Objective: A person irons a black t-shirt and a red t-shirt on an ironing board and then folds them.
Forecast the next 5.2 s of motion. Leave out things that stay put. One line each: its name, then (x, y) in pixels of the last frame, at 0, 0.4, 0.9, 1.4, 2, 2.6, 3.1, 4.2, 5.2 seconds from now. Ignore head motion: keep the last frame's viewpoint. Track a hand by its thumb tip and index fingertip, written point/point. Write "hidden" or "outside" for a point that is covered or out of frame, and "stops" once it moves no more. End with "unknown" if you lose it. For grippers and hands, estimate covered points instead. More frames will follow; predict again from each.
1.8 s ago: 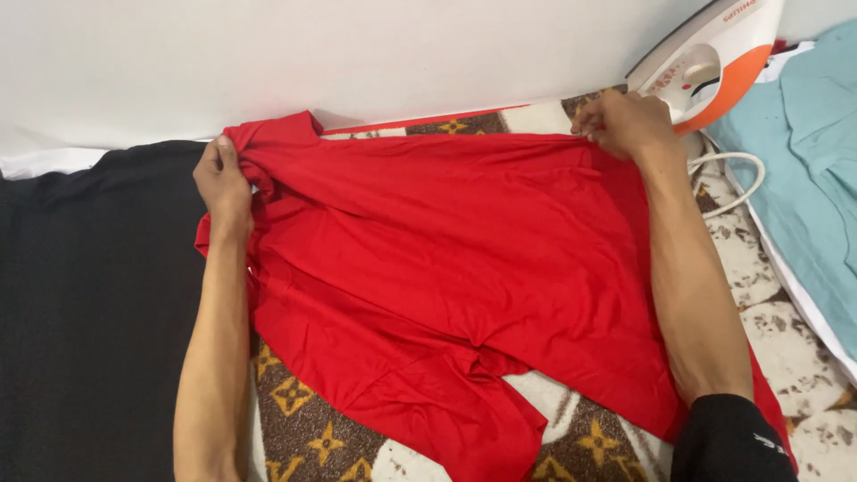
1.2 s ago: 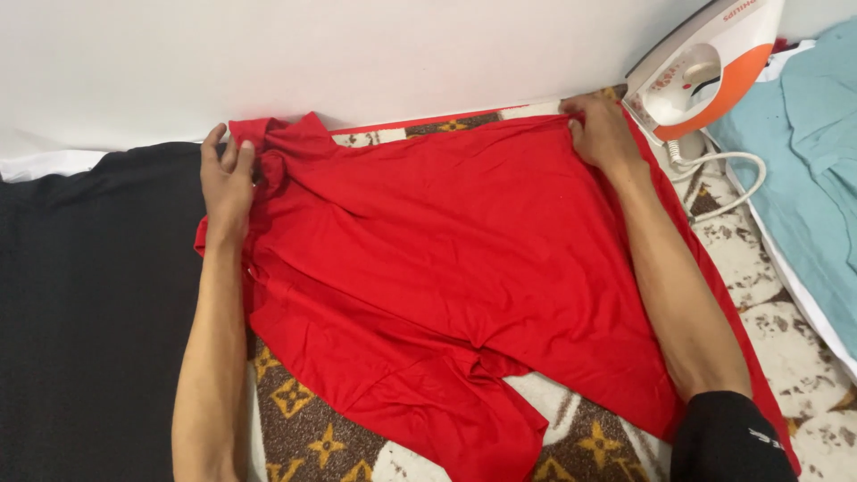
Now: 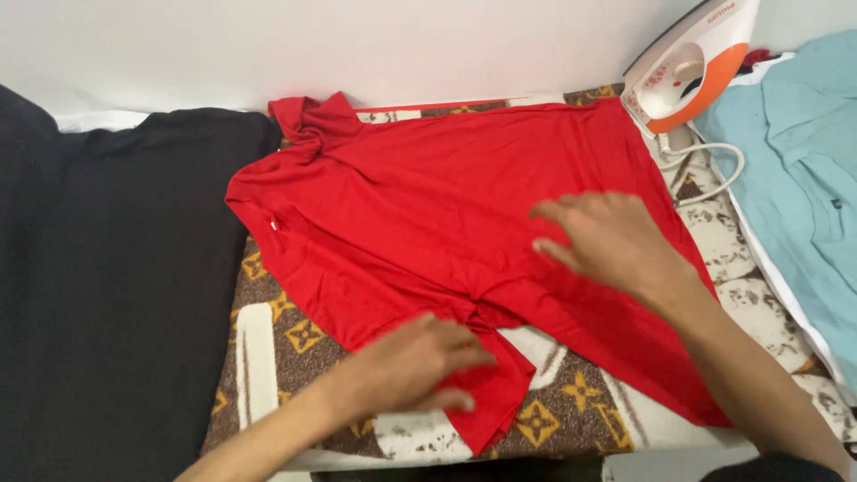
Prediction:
red t-shirt: (455, 234) (470, 249) (480, 262) (481, 265) (482, 269) (466, 268) (465, 278) (479, 289) (496, 296)
left hand: (467, 394)/(485, 351) (435, 413)/(446, 401) (306, 411)/(319, 400) (426, 428)/(423, 401) (296, 354)/(277, 344) (189, 276)/(188, 265) (300, 433)/(229, 379) (214, 475)/(195, 456) (492, 286)/(495, 270)
right hand: (546, 245)/(545, 214) (573, 376)/(570, 337) (549, 351)/(539, 324) (525, 380)/(515, 368) (540, 420)/(526, 403) (725, 419)/(704, 375) (724, 437)/(728, 392) (732, 431)/(749, 383) (736, 256)/(730, 226)

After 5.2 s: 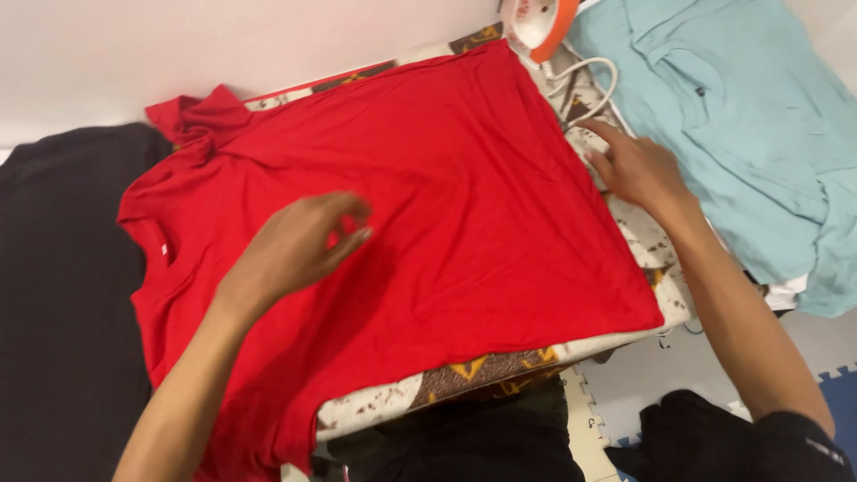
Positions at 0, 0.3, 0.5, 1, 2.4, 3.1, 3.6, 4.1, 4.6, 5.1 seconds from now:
red t-shirt: (382, 248) (382, 248) (382, 248) (387, 230) (403, 240) (396, 232) (388, 232) (394, 231) stops
white iron power cord: (605, 83) (607, 81) (608, 87) (611, 90) (628, 81) stops
left hand: (355, 236)/(359, 222) (462, 153)/(469, 139) (480, 116)/(491, 101) (511, 94)/(524, 75) (520, 93)/(522, 88) (517, 78)/(519, 68) (498, 48)/(495, 47) (508, 50)/(500, 49) (504, 64)/(496, 47) (502, 72)/(496, 51)
right hand: (593, 158)/(585, 132) (564, 128)/(574, 125) (568, 130)/(581, 128) (587, 133)/(587, 125) (567, 166)/(578, 160) (582, 160)/(585, 154) (576, 165)/(579, 155) (579, 160)/(580, 155) (585, 127)/(565, 111) (614, 120)/(608, 118)

